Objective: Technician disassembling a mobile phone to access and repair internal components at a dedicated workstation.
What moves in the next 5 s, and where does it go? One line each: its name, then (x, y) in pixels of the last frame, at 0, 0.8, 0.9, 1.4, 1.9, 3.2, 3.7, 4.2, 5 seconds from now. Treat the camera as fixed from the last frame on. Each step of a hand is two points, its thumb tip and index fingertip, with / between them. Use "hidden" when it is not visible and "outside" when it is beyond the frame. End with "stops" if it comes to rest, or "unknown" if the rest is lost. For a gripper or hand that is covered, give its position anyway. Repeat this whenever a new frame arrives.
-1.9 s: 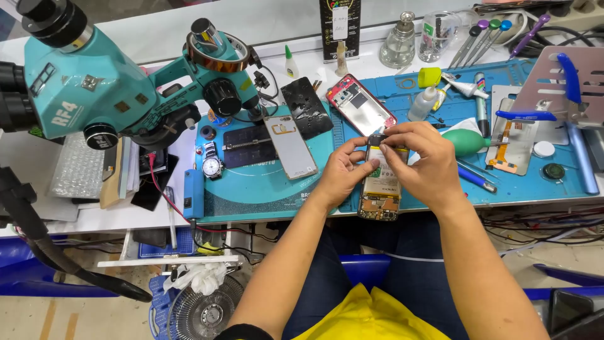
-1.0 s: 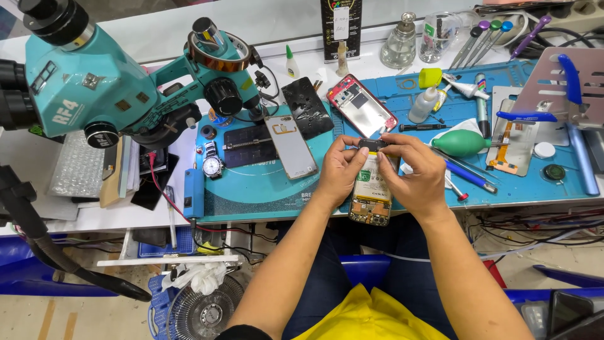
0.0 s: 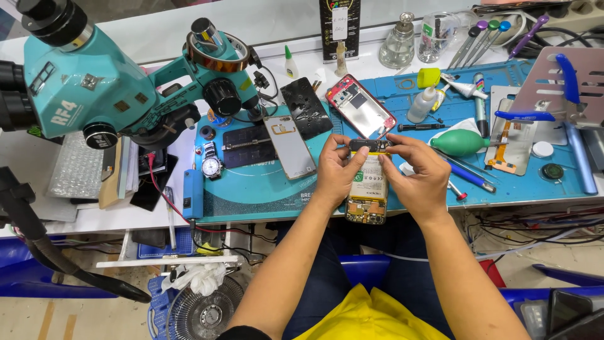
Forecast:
right hand: (382, 154)/(388, 151) (383, 149)/(392, 148) (381, 147)/(393, 149) (386, 143)/(395, 138) stops

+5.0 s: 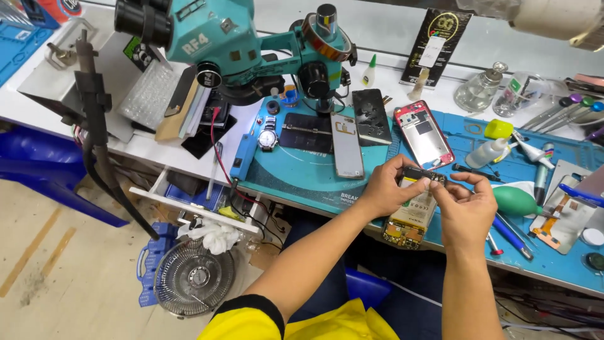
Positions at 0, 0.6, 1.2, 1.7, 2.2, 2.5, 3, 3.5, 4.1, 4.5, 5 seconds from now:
opened smartphone with exposed battery: (413, 209) (411, 209) (414, 208) (423, 203) (424, 202) (424, 202) (424, 203) (432, 191) (434, 195) stops
left hand: (425, 184)/(415, 173) (424, 181)/(413, 174) (426, 180)/(414, 175) (430, 179)/(422, 172) (431, 178)/(424, 167) (430, 178)/(425, 167) (432, 181)/(426, 168) (447, 181)/(442, 164) (447, 186)/(438, 172) stops
right hand: (433, 184)/(454, 174) (428, 184)/(447, 177) (476, 178)/(486, 183) (447, 179)/(454, 179) (442, 180)/(456, 171) (443, 180)/(453, 166) (441, 181)/(452, 169) (455, 182)/(468, 174) (455, 186)/(468, 178) stops

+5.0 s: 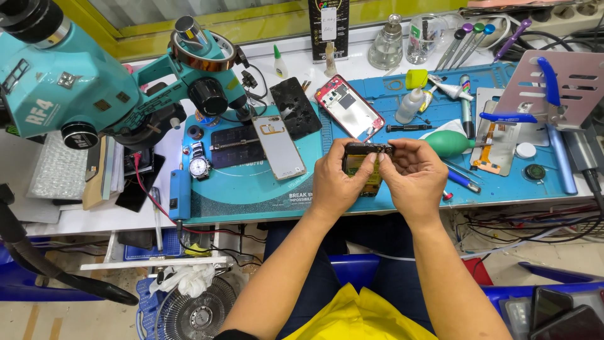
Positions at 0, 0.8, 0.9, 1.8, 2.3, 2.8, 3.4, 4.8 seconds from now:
opened smartphone with exposed battery: (364, 169) (364, 169) (364, 169) (363, 168) (325, 140) (312, 139) (315, 137) (339, 144)
left hand: (372, 158)/(360, 148) (372, 158)/(359, 150) (372, 158)/(358, 151) (290, 153)/(336, 144) (325, 141)/(315, 124) (291, 139)/(304, 127) (286, 138)/(303, 120) (341, 149)/(335, 132)
right hand: (383, 153)/(391, 142) (382, 154)/(391, 141) (380, 154)/(390, 141) (396, 152)/(407, 149) (338, 192)/(360, 163) (361, 140)/(365, 135) (347, 134)/(363, 123) (357, 131)/(355, 124)

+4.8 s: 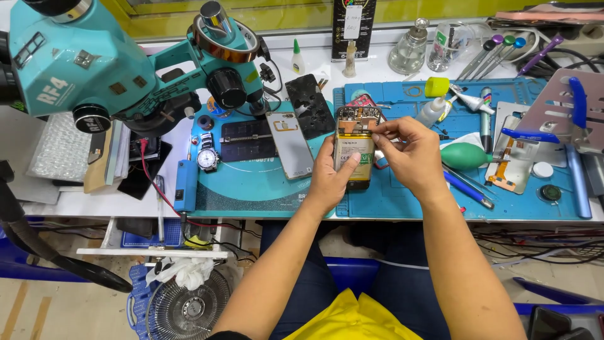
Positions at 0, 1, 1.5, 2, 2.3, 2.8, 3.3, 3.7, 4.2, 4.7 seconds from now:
opened smartphone with exposed battery: (356, 148) (340, 142) (346, 147) (350, 150) (349, 150) (349, 151) stops
metal tweezers: (466, 178) (466, 178) (466, 178) (447, 168) (456, 160) (450, 153) (401, 166) stops
green rubber air blower: (463, 156) (463, 156) (463, 156) (462, 143) (458, 142) (462, 167) stops
left hand: (358, 153)/(353, 135) (345, 147)/(335, 130) (347, 149)/(345, 133) (352, 153)/(347, 141) (352, 153)/(344, 140) (356, 154)/(343, 142) (356, 154)/(342, 139) (356, 155)/(343, 138) (359, 156)/(347, 138) (354, 154)/(343, 138)
right hand: (376, 137)/(375, 129) (445, 148)/(444, 148) (445, 184)/(445, 180) (451, 172)/(446, 165) (451, 160)/(455, 154) (420, 148)/(428, 142) (381, 151)/(389, 159) (380, 149)/(388, 157) (380, 150)/(385, 157) (376, 148)/(383, 159)

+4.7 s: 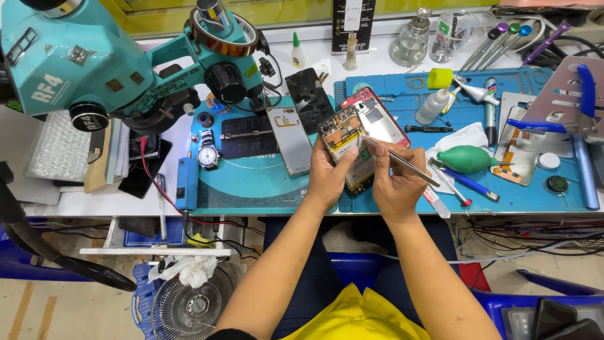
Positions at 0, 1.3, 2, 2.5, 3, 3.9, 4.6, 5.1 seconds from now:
opened smartphone with exposed battery: (349, 150) (348, 165) (354, 167) (358, 164) (350, 166) (347, 162) (350, 158) (351, 157)
metal tweezers: (401, 161) (439, 145) (439, 145) (439, 145) (439, 145) (428, 147) (450, 142) (408, 168)
left hand: (356, 149)/(344, 132) (355, 147)/(347, 141) (362, 149)/(357, 142) (364, 161)/(353, 142) (359, 156)/(349, 140) (353, 141)/(344, 138) (359, 150)/(344, 134) (367, 150)/(352, 138)
right hand: (378, 142)/(386, 153) (371, 147)/(364, 140) (366, 148)/(367, 149) (379, 145)/(379, 141) (366, 155)/(367, 151) (436, 159)/(436, 152) (438, 133)/(444, 127) (404, 160)/(410, 164)

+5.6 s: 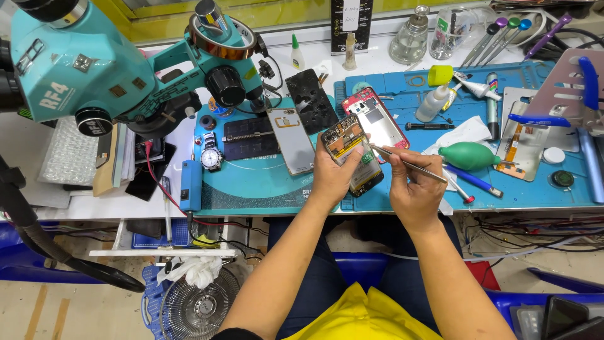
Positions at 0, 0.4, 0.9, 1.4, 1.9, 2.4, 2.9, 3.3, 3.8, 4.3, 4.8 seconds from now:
opened smartphone with exposed battery: (352, 156) (352, 156) (351, 160) (349, 163) (353, 164) (354, 165) (356, 166) (359, 168) (358, 156) (361, 161) (364, 164)
metal tweezers: (409, 163) (410, 165) (412, 159) (439, 182) (439, 182) (439, 182) (439, 182) (439, 182) (439, 182) (439, 182) hidden
white charging cable: (404, 257) (404, 257) (404, 257) (404, 257) (404, 257) (404, 257) (404, 257) (404, 257) (451, 261) (397, 272) (428, 165)
left hand: (368, 148)/(353, 137) (365, 147)/(352, 133) (350, 142)/(339, 131) (354, 142)/(346, 134) (363, 145)/(352, 136) (365, 147)/(357, 142) (370, 154)/(356, 144) (376, 156)/(358, 143) (369, 153)/(348, 133) (369, 155)/(353, 140) (377, 157)/(359, 144)
right hand: (400, 156)/(407, 159) (404, 157)/(411, 161) (403, 152)/(405, 154) (445, 135)/(445, 117) (368, 149)/(370, 141) (369, 150)/(370, 148) (375, 142)/(376, 143) (371, 149)/(374, 158) (386, 260)/(382, 250) (387, 285)/(393, 280) (402, 154)/(402, 143)

